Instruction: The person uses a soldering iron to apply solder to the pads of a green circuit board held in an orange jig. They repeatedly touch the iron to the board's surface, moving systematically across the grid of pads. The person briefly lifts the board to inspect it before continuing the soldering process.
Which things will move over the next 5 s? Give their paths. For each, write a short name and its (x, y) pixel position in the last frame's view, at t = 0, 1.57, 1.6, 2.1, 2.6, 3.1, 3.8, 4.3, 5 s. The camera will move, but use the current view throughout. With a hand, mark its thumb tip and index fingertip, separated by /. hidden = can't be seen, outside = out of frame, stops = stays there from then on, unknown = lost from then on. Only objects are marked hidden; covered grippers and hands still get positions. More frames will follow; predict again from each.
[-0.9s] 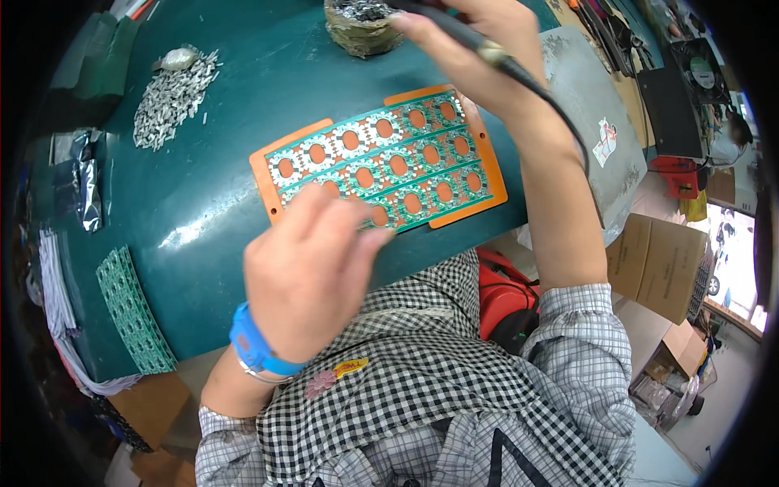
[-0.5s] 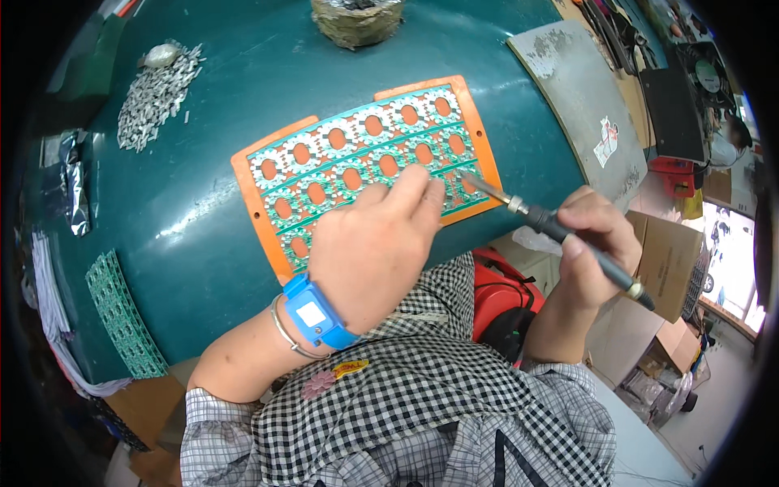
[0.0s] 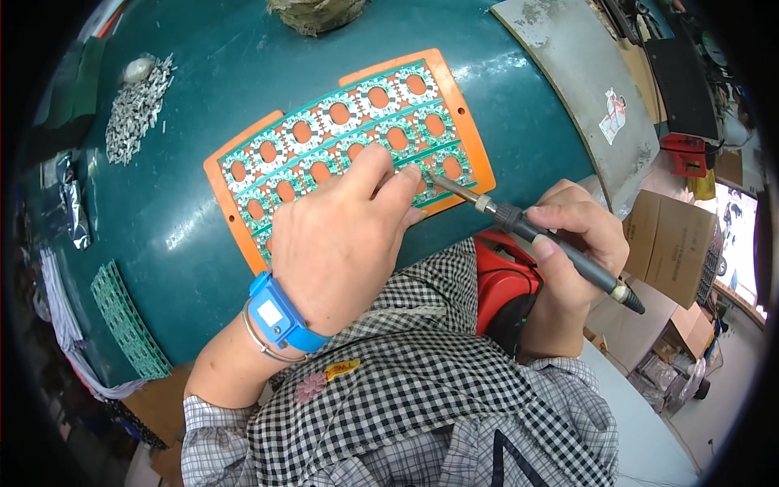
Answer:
soldering iron: (536, 236) (516, 250) (518, 249) (557, 185) outside (523, 246) (496, 249) (491, 261) (481, 259)
left hand: (399, 214)/(406, 179) (398, 208)/(390, 177) (398, 208)/(389, 177) (381, 227)/(378, 198) (357, 241)/(356, 222) (383, 213)/(376, 183) (382, 214)/(375, 183) (363, 230)/(357, 187) (365, 231)/(357, 187)
right hand: (532, 242)/(536, 212) (514, 257)/(512, 226) (518, 255)/(518, 223) (560, 189)/(564, 150) outside (526, 253)/(529, 220) (494, 253)/(497, 227) (489, 268)/(491, 239) (483, 266)/(486, 238)

